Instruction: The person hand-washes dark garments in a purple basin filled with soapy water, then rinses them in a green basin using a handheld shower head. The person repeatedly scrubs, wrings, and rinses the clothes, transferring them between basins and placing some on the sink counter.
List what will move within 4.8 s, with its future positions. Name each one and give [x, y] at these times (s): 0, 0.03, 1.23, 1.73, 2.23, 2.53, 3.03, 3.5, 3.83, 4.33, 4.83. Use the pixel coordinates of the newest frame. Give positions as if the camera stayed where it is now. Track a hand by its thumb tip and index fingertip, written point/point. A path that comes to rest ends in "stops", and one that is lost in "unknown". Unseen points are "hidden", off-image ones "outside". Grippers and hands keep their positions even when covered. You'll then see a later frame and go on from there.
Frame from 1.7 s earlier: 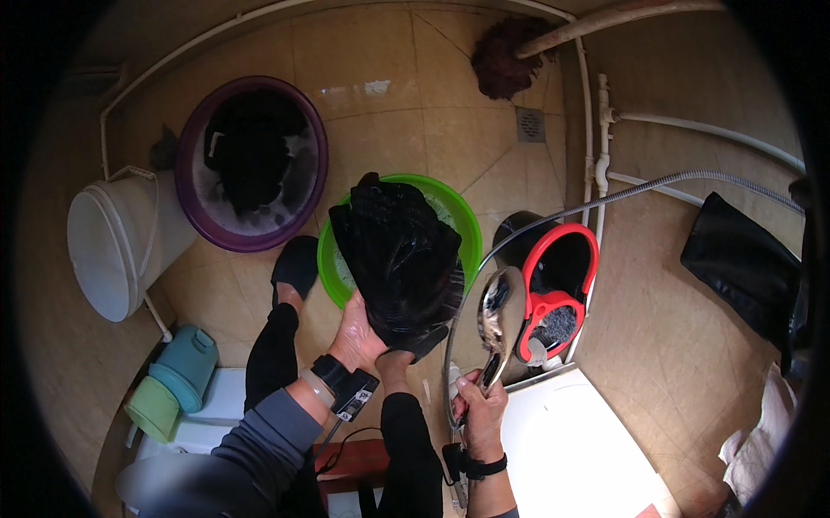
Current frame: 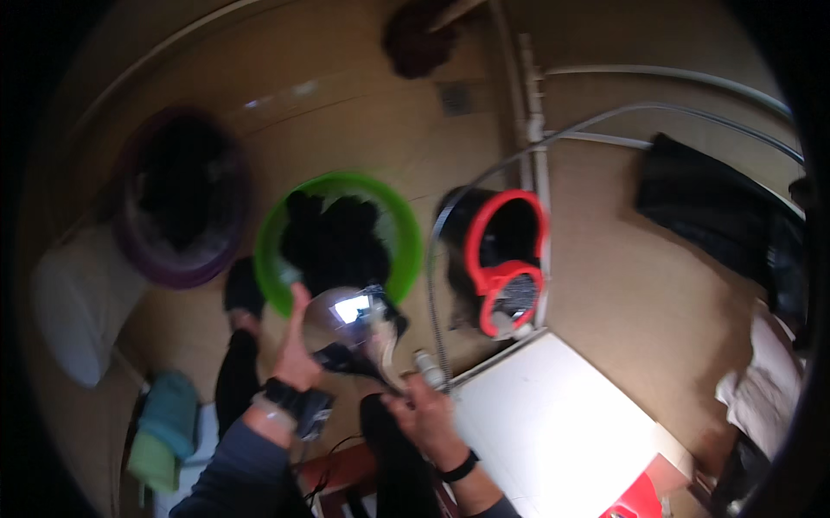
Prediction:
chrome handheld shower head: [353, 324] [352, 325] [356, 328] [370, 340] [518, 299] stops
shiny black garment: [333, 253] [339, 251] [331, 257] [332, 265] [342, 283] [339, 289] [389, 317] [371, 312] [378, 310] [399, 351] [388, 369]
left hand: [291, 288]/[343, 294] [292, 287]/[342, 295] [320, 308]/[325, 303] [291, 302]/[330, 294] [289, 299]/[329, 288] [288, 305]/[337, 293] [369, 348]/[380, 348] [383, 359]/[378, 346] [388, 339]/[358, 308] [371, 388]/[380, 365] [380, 352]/[388, 346]

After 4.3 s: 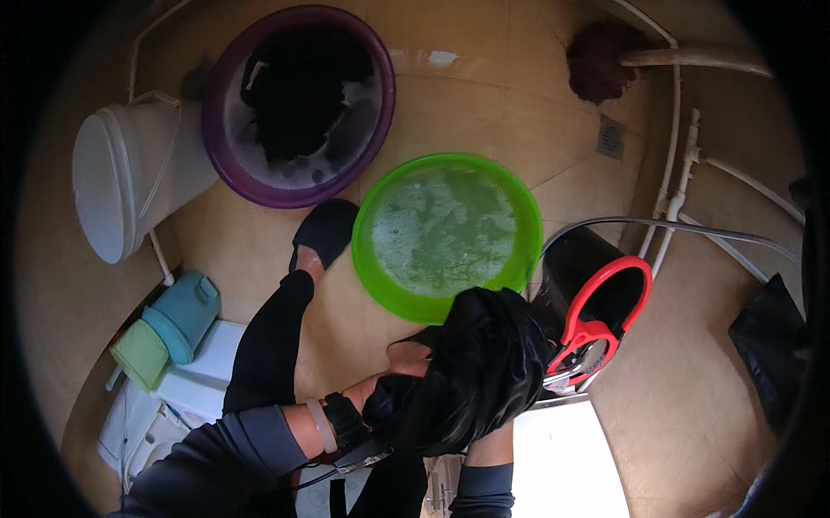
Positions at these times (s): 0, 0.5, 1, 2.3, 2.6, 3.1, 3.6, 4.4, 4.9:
shiny black garment: [469, 369] [453, 384] [452, 362] outside outside outside outside hidden hidden
left hand: [430, 398]/[451, 379] [454, 365]/[463, 361] [443, 343]/[443, 347] outside unknown
right hand: [569, 350]/[523, 303] [478, 376]/[489, 353] [473, 342]/[481, 328] outside outside outside outside outside [335, 159]/[349, 91]

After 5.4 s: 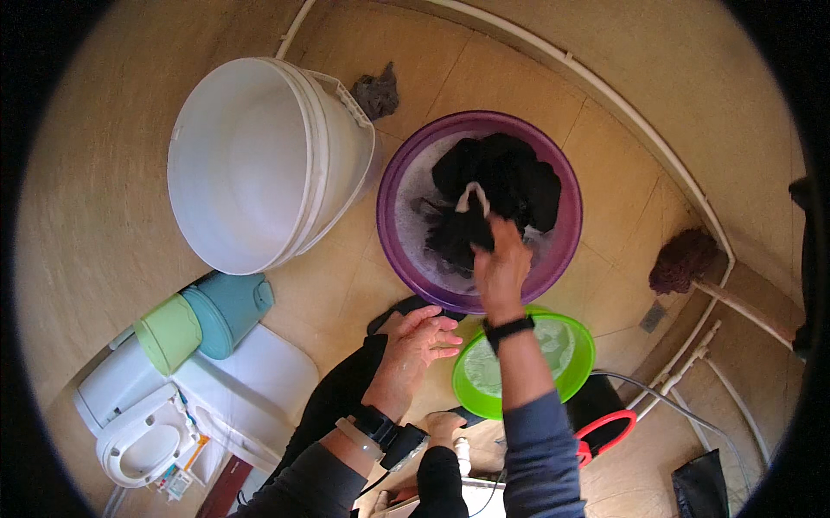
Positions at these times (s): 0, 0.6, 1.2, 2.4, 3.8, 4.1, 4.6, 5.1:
black garment with white label: [467, 227] [473, 340] [528, 330] [459, 225] [461, 221] [444, 214] [441, 283] [462, 242]
left hand: [432, 319]/[440, 310] [455, 326]/[466, 308] [482, 395]/[506, 371] [424, 306]/[430, 287] [426, 289]/[417, 277] [422, 283]/[421, 271] [435, 285]/[437, 259] [433, 291]/[422, 274]
right hand: [474, 244]/[488, 217] [490, 437]/[486, 417] [545, 380]/[537, 332] [469, 259]/[469, 214] [450, 261]/[462, 208] [450, 242]/[464, 221] [421, 362]/[445, 325] [466, 266]/[441, 224]

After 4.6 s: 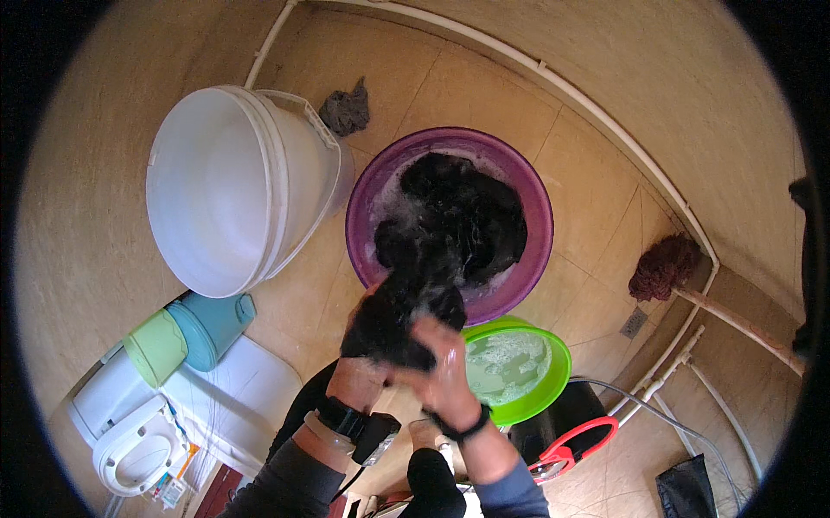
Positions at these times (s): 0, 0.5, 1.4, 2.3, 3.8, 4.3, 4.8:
black garment with white label: [405, 304] [435, 258] [425, 299] [426, 301] [408, 339] [436, 248] [427, 265]
left hand: [401, 304]/[405, 277] [402, 308]/[394, 290] [403, 307]/[415, 281] [375, 288]/[396, 279] [378, 290]/[401, 273] [399, 308]/[389, 285] [376, 289]/[388, 279]
right hand: [389, 378]/[412, 343] [440, 279]/[413, 239] [434, 309]/[443, 275] [435, 323]/[438, 292] [436, 342]/[436, 302] [439, 280]/[419, 234] [427, 297]/[437, 251]

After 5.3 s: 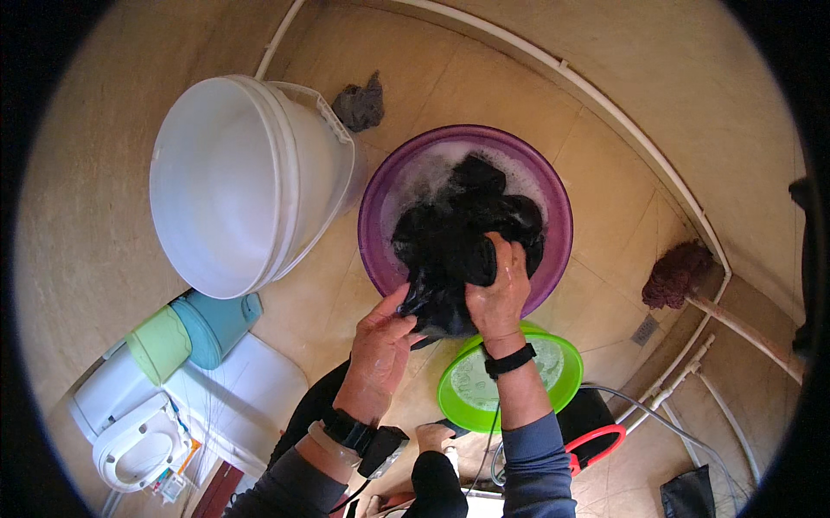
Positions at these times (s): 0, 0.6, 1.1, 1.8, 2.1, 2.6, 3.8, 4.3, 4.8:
black garment with white label: [447, 269] [440, 244] [447, 359] [469, 355] [460, 342] [470, 374] [454, 368] [493, 391] [488, 356]
left hand: [409, 310]/[406, 280] [410, 309]/[409, 294] [393, 294]/[445, 290] [455, 353]/[460, 332] [455, 343]/[439, 304] [441, 373]/[444, 346] [438, 341]/[449, 330] [491, 408]/[471, 377] [467, 422]/[462, 390]
right hand: [468, 273]/[481, 238] [444, 251]/[442, 226] [497, 418]/[470, 353] [500, 333]/[501, 303] [487, 316]/[497, 291] [564, 313]/[513, 281] [465, 347]/[470, 336] [509, 432]/[522, 403] [495, 390]/[536, 378]

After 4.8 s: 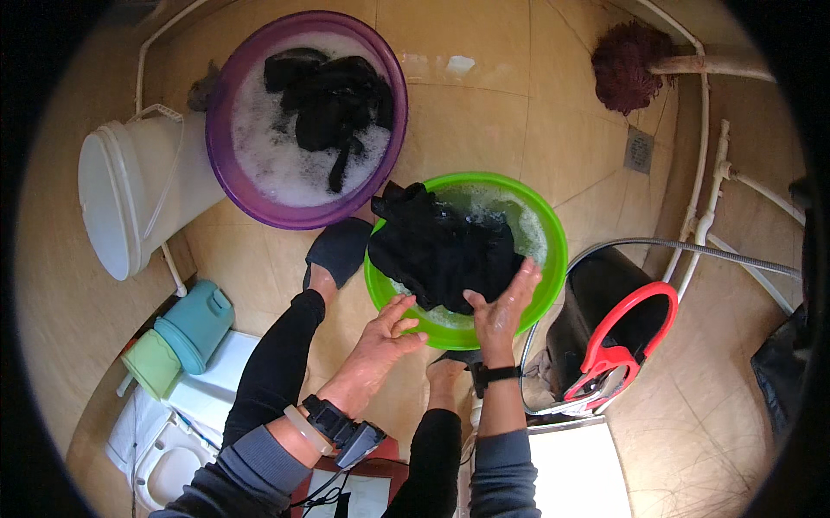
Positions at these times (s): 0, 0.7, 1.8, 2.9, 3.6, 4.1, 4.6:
black garment with white label: [444, 253] [433, 250] [441, 256] [456, 266] [448, 286] [446, 294] [421, 242]
left hand: [422, 338]/[414, 301] [415, 314]/[405, 294] [404, 313]/[393, 289] [410, 305]/[396, 275] [418, 291]/[395, 269] [420, 315]/[417, 289] [405, 308]/[395, 284]
right hand: [474, 292]/[518, 258] [474, 285]/[484, 268] [467, 277]/[468, 251] [459, 311]/[501, 274] [452, 367]/[447, 330] [479, 326]/[480, 290] [445, 270]/[458, 242]

